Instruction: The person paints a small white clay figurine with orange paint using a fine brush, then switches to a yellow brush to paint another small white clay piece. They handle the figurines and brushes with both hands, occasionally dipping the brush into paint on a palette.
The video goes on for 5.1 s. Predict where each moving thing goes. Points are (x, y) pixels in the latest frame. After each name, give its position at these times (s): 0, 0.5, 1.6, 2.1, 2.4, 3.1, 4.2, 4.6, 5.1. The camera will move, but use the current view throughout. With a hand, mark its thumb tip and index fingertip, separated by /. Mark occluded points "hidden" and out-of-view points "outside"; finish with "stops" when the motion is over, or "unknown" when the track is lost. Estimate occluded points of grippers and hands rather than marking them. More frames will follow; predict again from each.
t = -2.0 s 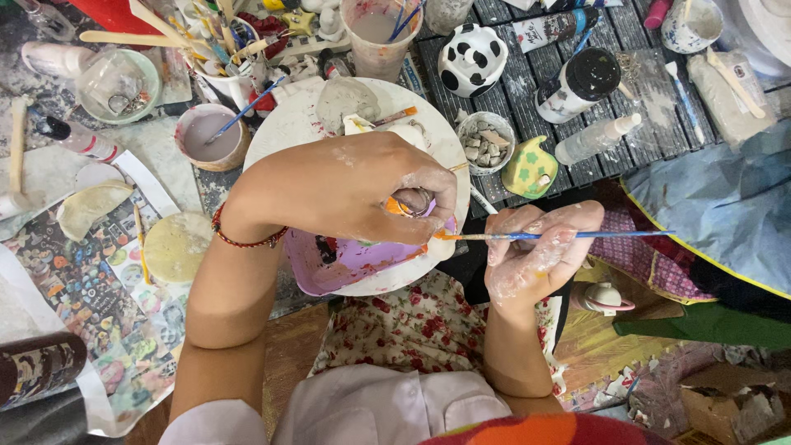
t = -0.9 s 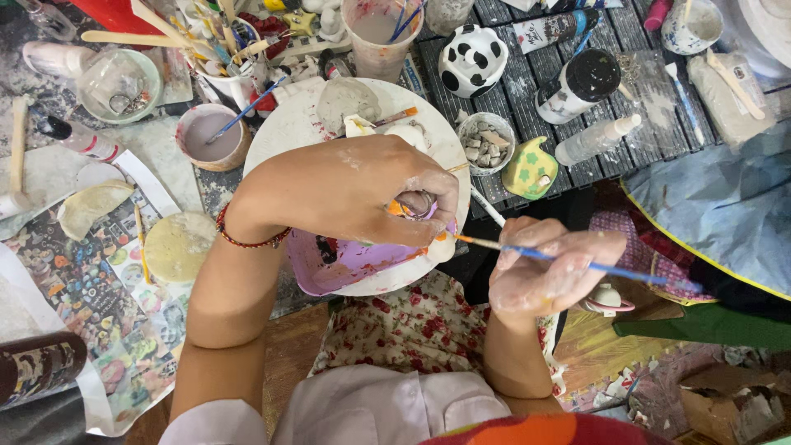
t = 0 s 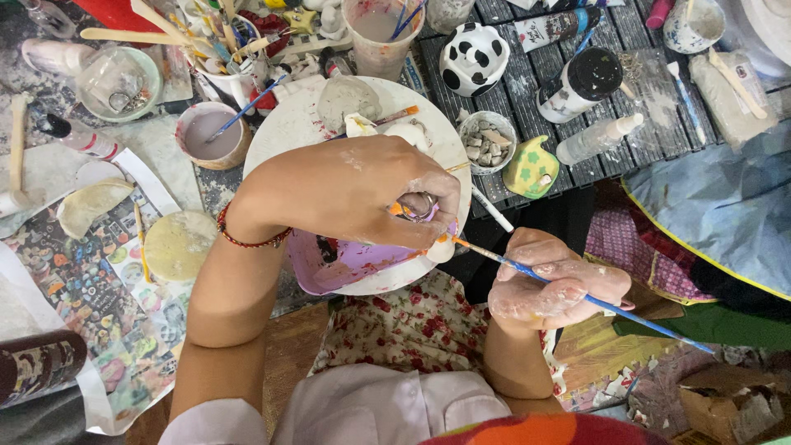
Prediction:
fine blue-handled paintbrush: (581, 294) (576, 299) (596, 294) (611, 282) (607, 288) (587, 249) (603, 267) (571, 355) (555, 348)
small white and orange clay figurine on a keychain: (440, 247) (440, 250) (440, 249) (449, 230) (462, 215) (465, 264) stops
left hand: (433, 249)/(431, 224) (433, 248)/(439, 230) (432, 248)/(436, 228) (439, 238)/(440, 203) (444, 243)/(442, 195) (437, 281)/(464, 242) (441, 289)/(458, 256) (440, 291)/(459, 256) (440, 284)/(457, 251)
right hand: (578, 277)/(570, 268) (545, 287)/(555, 272) (576, 297)/(579, 268) (617, 286)/(590, 261) (577, 284)/(598, 270) (601, 251)/(571, 246) (598, 252)/(583, 247) (582, 384)/(573, 336) (560, 364)/(547, 318)

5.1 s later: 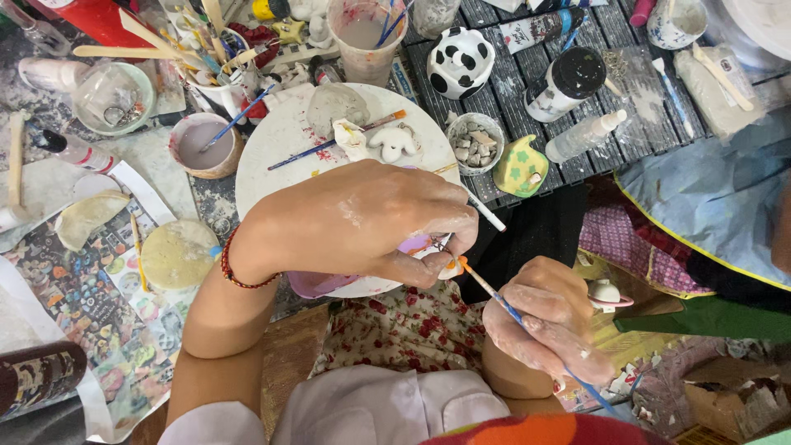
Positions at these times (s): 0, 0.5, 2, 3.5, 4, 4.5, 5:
fine blue-handled paintbrush: (548, 344) (526, 342) (588, 197) (555, 202) (554, 208) (531, 203) (489, 176)
small white and orange clay figurine on a keychain: (450, 266) (450, 263) (409, 62) (409, 163) (404, 150) (404, 138) (396, 129)
left hand: (430, 284)/(444, 251) (422, 279)/(439, 246) (424, 25)/outside (424, 122)/(407, 72) (403, 103)/(384, 51) (397, 71)/(372, 27) (390, 67)/(362, 34)
right hand: (552, 360)/(540, 315) (534, 370)/(535, 328) (604, 185)/(583, 184) (534, 199)/(546, 193) (542, 204)/(550, 197) (520, 197)/(527, 195) (420, 174)/(468, 172)

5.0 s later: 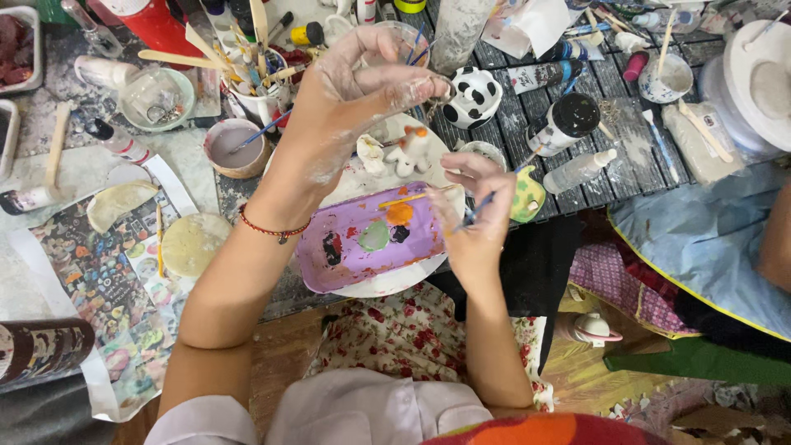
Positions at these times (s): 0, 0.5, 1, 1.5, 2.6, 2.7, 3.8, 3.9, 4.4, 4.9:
fine blue-handled paintbrush: (492, 195) (496, 188) (542, 223) (565, 253) (558, 260) (559, 260) (461, 220) (463, 219) (473, 220) (567, 254)
small white and orange clay figurine on a keychain: (414, 142) (435, 157) (477, 177) (492, 203) (471, 232) (470, 231) (419, 168) (419, 170) (434, 183) (455, 271)
left hand: (415, 89)/(393, 59) (430, 114)/(408, 91) (422, 131)/(424, 129) (458, 227)/(482, 170) (447, 247)/(448, 214) (449, 247)/(466, 212) (406, 183)/(407, 152) (407, 184)/(409, 151) (417, 194)/(424, 162) (431, 279)/(445, 262)
right hand: (430, 189)/(474, 190) (428, 173)/(472, 189) (464, 188)/(510, 217) (473, 212)/(524, 248) (460, 242)/(525, 264) (457, 247)/(525, 263) (436, 211)/(442, 214) (440, 208)/(446, 212) (455, 203)/(458, 210) (589, 265)/(568, 254)

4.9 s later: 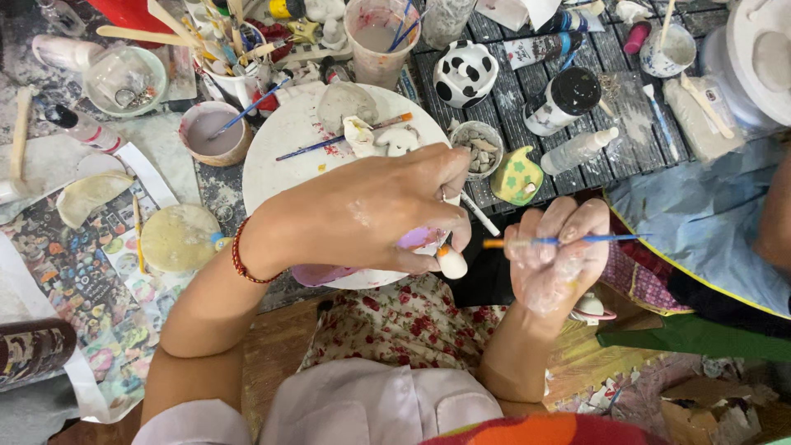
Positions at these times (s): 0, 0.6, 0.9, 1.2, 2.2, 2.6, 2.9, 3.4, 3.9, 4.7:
fine blue-handled paintbrush: (566, 240) (574, 267) (570, 267) (571, 269) (568, 274) (571, 282) (571, 285) (574, 295) (573, 302) (581, 293)
small white and orange clay figurine on a keychain: (451, 262) (447, 280) (447, 282) (447, 282) (445, 284) (445, 285) (444, 283) (443, 282) (442, 282) (438, 275)
left hand: (426, 271)/(440, 253) (433, 298)/(446, 269) (432, 299)/(448, 271) (428, 296)/(453, 271) (430, 299)/(450, 274) (426, 296)/(447, 275) (435, 302)/(446, 272) (428, 299)/(441, 268) (432, 301)/(440, 270) (421, 289)/(437, 264)
right hand: (589, 252)/(567, 240) (556, 278)/(543, 259) (548, 275)/(536, 259) (544, 275)/(534, 259) (543, 274)/(536, 262) (538, 278)/(533, 264) (541, 279)/(535, 265) (548, 286)/(542, 271) (545, 291)/(547, 274) (555, 301)/(563, 286)

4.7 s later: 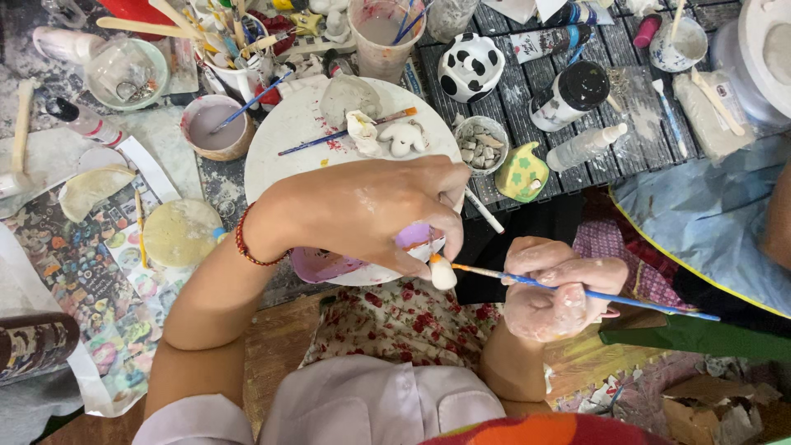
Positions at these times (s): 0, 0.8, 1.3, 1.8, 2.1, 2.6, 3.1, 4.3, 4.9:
fine blue-handled paintbrush: (586, 292) (462, 200) (457, 201) (543, 232) (537, 244) (539, 243) (533, 242) (540, 245) (556, 226)
small white and orange clay figurine on a keychain: (441, 272) (397, 175) (393, 170) (422, 217) (425, 233) (424, 234) (424, 234) (424, 234) (397, 168)
left hand: (424, 286)/(440, 261) (376, 186)/(381, 154) (378, 183)/(381, 156) (399, 224)/(423, 205) (400, 240)/(437, 224) (402, 246)/(435, 220) (405, 243)/(438, 224) (405, 246)/(432, 219) (388, 180)/(385, 154)
right hand: (560, 300)/(567, 285) (435, 202)/(440, 194) (435, 203)/(439, 193) (534, 228)/(536, 221) (520, 243)/(527, 230) (520, 238)/(529, 227) (511, 237)/(521, 226) (513, 239)/(524, 226) (541, 218)/(550, 211)

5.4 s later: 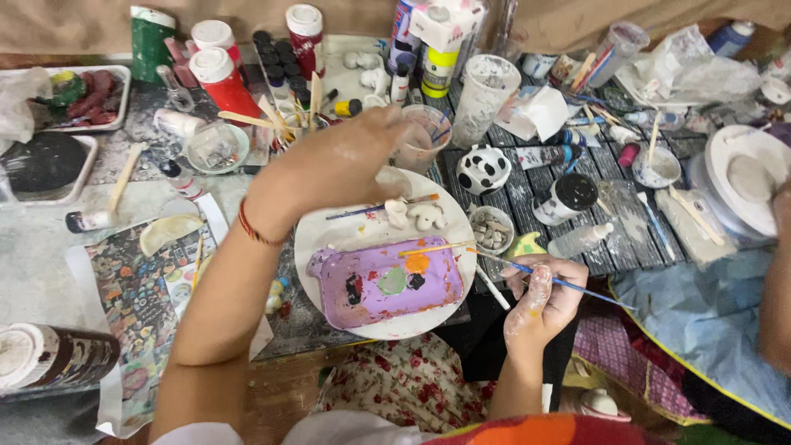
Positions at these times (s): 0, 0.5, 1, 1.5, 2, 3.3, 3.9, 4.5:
fine blue-handled paintbrush: (548, 277) (500, 218) (472, 100) (308, 188) (318, 181) (320, 197) stops
small white and orange clay figurine on a keychain: (393, 182) (383, 140) (375, 103) (378, 100) (373, 103) hidden hidden hidden
left hand: (401, 192)/(415, 148) (385, 83)/(401, 77) (387, 57)/(384, 38) (391, 63)/(392, 51) (385, 76)/(390, 59) (370, 57)/(364, 42) (332, 79)/(310, 61) (330, 95)/(327, 84)
right hand: (542, 268)/(545, 266) (476, 223)/(477, 219) (458, 103)/(468, 99) (308, 193)/(311, 184) (317, 192)/(321, 184) (356, 85)/(366, 59) (346, 74)/(343, 61) (342, 97)/(335, 84)

